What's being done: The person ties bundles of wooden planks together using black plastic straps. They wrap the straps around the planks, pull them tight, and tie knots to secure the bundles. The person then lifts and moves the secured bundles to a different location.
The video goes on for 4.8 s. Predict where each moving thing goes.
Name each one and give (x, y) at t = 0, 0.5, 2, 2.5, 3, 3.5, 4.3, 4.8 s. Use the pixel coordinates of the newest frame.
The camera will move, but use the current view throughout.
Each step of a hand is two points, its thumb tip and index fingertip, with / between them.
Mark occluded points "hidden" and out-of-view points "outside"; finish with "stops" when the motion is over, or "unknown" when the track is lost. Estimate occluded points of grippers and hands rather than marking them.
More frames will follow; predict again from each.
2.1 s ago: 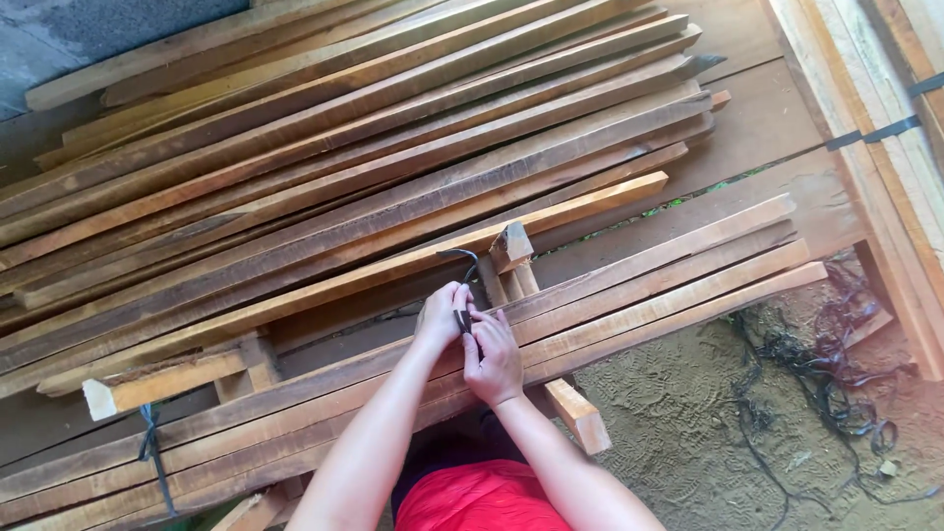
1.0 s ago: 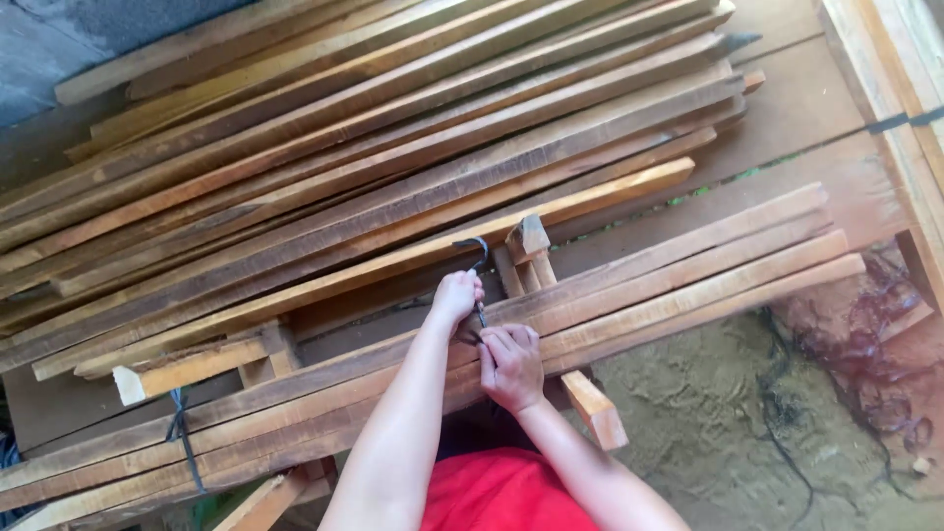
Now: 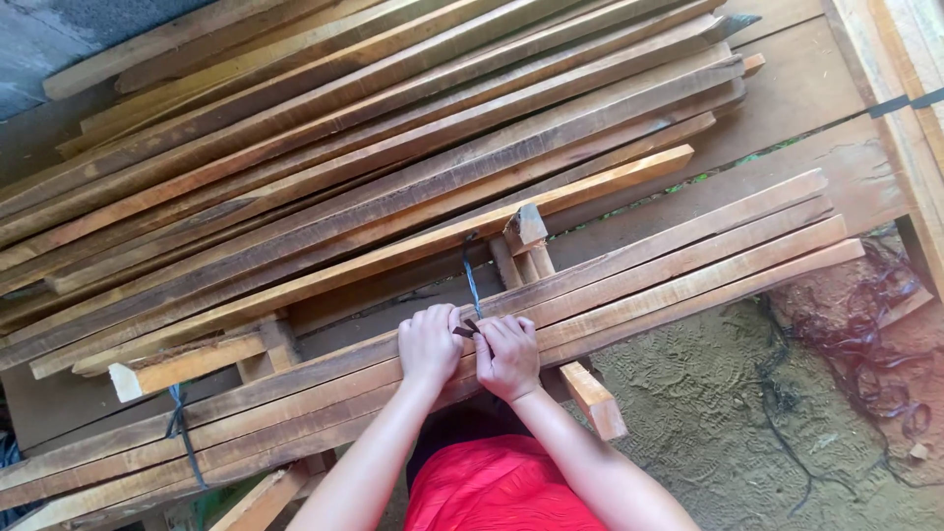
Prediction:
bundle of wooden planks: (395, 378) (404, 390) (429, 391) stops
black plastic strap: (475, 314) (473, 317) (477, 315) (481, 309) (483, 287) (478, 291) (490, 306) (486, 302)
left hand: (458, 310)/(452, 314) (464, 332)/(457, 314) (481, 296)/(486, 304) (476, 273)/(484, 285) (477, 266)/(487, 279) (476, 271)/(479, 282) (461, 302)/(468, 295) (474, 298)/(479, 299)
right hand: (476, 334)/(478, 333) (476, 338)/(476, 335) (480, 329)/(483, 340) (477, 336)/(478, 336) (487, 282)/(481, 283) (474, 303)/(476, 297) (481, 297)/(482, 307) (479, 294)/(481, 308)

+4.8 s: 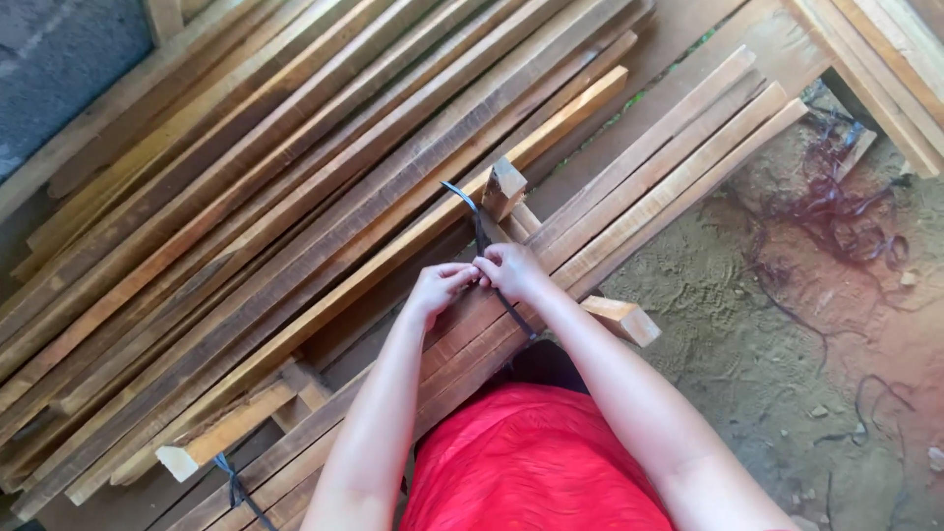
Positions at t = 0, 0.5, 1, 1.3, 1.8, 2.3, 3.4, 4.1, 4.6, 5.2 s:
left hand: (473, 271)/(478, 271) (475, 273)/(477, 272) (479, 275)/(478, 273) (478, 274)/(480, 274) (478, 268)/(485, 272) (481, 258)/(488, 269) (478, 249)/(486, 256) (477, 247)/(480, 251) (478, 251)/(483, 255) (489, 271)/(489, 272)
right hand: (476, 264)/(483, 277) (476, 272)/(477, 267) (491, 273)/(489, 272) (486, 275)/(491, 285) (490, 274)/(500, 273) (484, 274)/(496, 276) (493, 293)/(497, 293) (500, 295)/(499, 314) (485, 264)/(490, 261) (466, 240)/(471, 243)

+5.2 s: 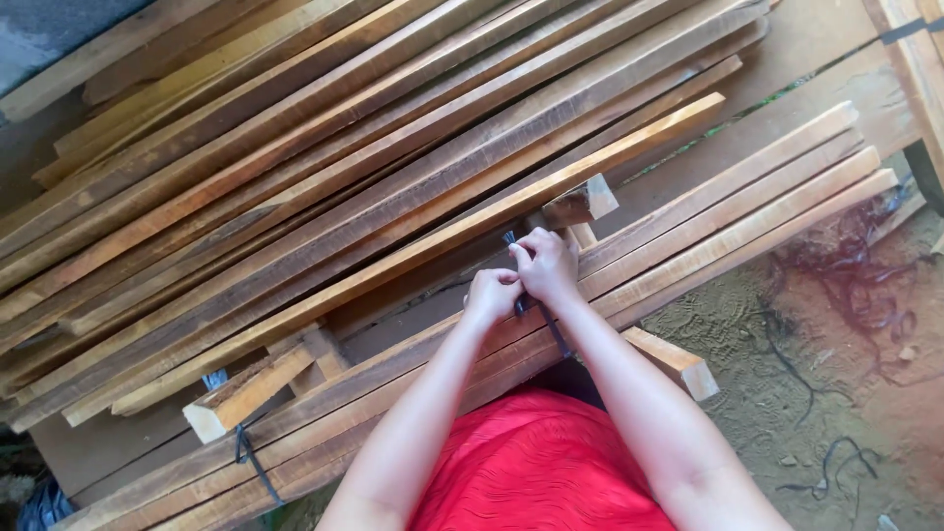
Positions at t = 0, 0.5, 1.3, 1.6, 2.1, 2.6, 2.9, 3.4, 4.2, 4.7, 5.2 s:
bundle of wooden planks: (490, 351) (490, 351) (464, 354) (450, 355) (437, 361) (427, 378) (413, 391) (378, 396) (374, 394) (397, 384) (409, 372)
black plastic strap: (524, 295) (523, 286) (501, 290) stops
left hand: (524, 281)/(522, 281) (510, 294)/(489, 296) (478, 313)/(461, 298) (471, 317)/(456, 300) (462, 328)/(447, 313) (389, 422)/(411, 416) (428, 426)/(440, 414) (239, 490)/(274, 450) (237, 497)/(276, 456) (417, 445)/(426, 432) (425, 415)/(419, 399)
right hand: (511, 248)/(515, 252) (569, 350)/(561, 362) (574, 309)/(539, 302) (565, 310)/(541, 314) (557, 316)/(525, 331) (390, 405)/(388, 372) (357, 387)/(363, 360) (234, 454)/(287, 414) (232, 456)/(228, 413) (380, 363)/(405, 317) (378, 398)/(410, 332)

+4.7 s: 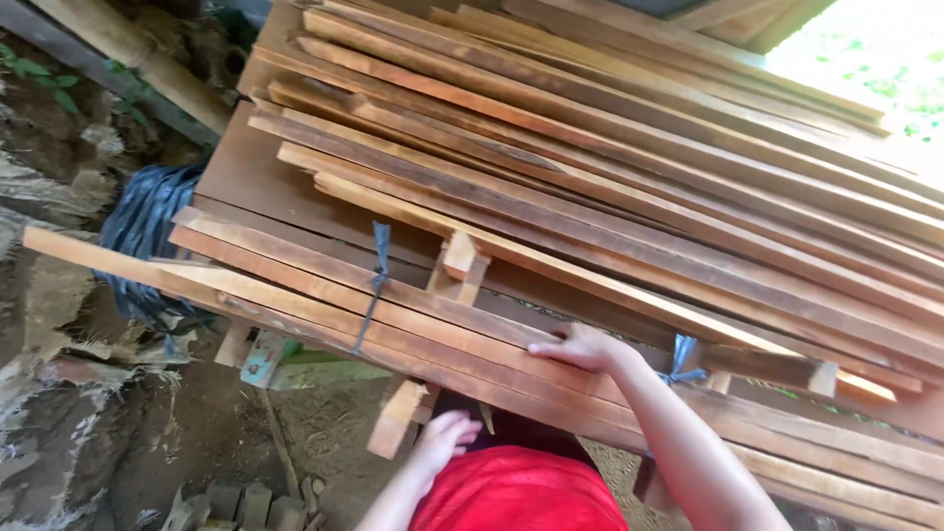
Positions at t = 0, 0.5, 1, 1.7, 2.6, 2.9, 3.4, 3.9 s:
bundle of wooden planks: (524, 369) (533, 367) (513, 392) (523, 387) (582, 415) (584, 420) (593, 419) (571, 406)
left hand: (465, 418)/(472, 415) (493, 404)/(497, 389) (478, 420)/(485, 416) (574, 366)/(560, 355) (718, 448)/(675, 442) (730, 469)/(693, 433) (578, 439)/(604, 388) (581, 442)/(598, 393)
right hand: (534, 345)/(554, 329) (528, 368)/(562, 345) (508, 431)/(553, 389) (635, 494)/(628, 482) (727, 468)/(678, 436) (703, 464)/(658, 441) (605, 457)/(641, 397) (596, 452)/(620, 417)

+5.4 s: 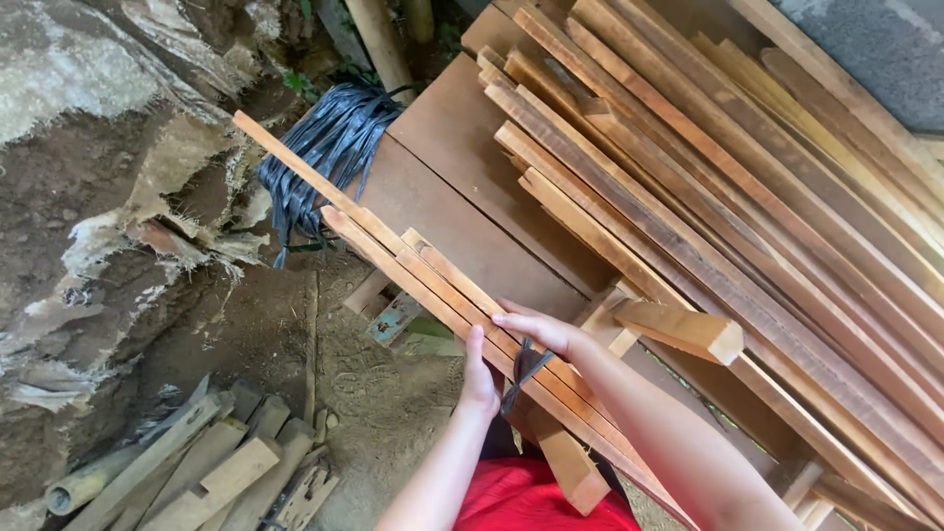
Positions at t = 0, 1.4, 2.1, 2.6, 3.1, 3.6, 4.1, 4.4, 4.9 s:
bundle of wooden planks: (627, 450) (633, 470) (657, 439) (656, 435) (640, 442) (643, 432) (707, 468) (709, 469) (676, 460)
left hand: (471, 329)/(484, 313) (643, 483)/(628, 472) (649, 435)/(633, 422) (639, 442)/(623, 435) (624, 447)/(611, 439) (702, 527)/outside outside/(778, 482) outside/(770, 483) outside/(817, 500)
right hand: (497, 316)/(494, 299) (640, 433)/(613, 451) (677, 426)/(703, 430) (718, 530)/(701, 524) outside/(681, 518) outside/(695, 519) outside/(783, 525) outside outside

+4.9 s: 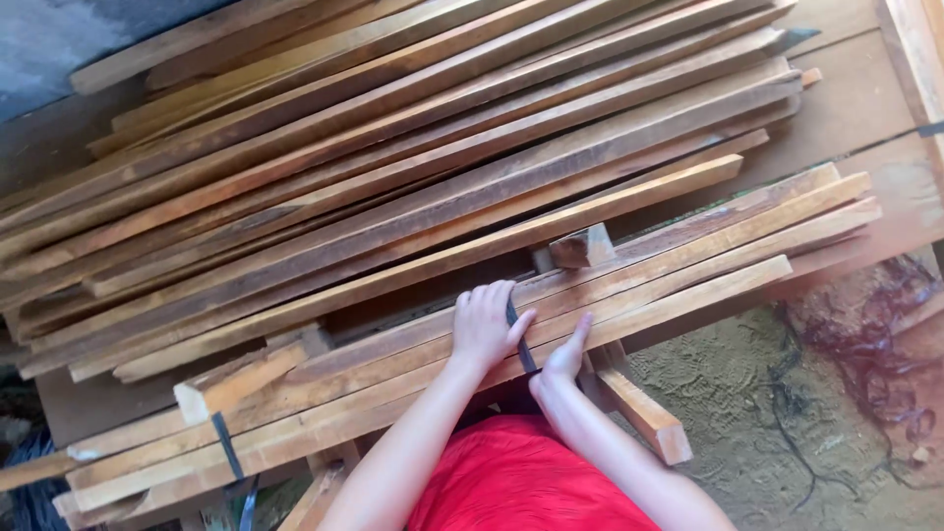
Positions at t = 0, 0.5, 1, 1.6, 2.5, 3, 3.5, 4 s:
bundle of wooden planks: (428, 369) (398, 384) (404, 377) (393, 370) (352, 394) (348, 385) (331, 397) (390, 376)
left hand: (538, 319)/(509, 284) (393, 371)/(368, 344) (397, 369)/(368, 343) (363, 364)/(351, 347) (142, 488)/(179, 471) (157, 486)/(195, 448) (121, 481)/(121, 479) (396, 364)/(372, 319)
right hand: (591, 317)/(571, 317) (406, 378)/(420, 338) (380, 348)/(413, 330) (369, 349)/(368, 323) (146, 440)/(219, 392) (145, 446)/(217, 399) (266, 414)/(266, 407) (409, 331)/(444, 317)

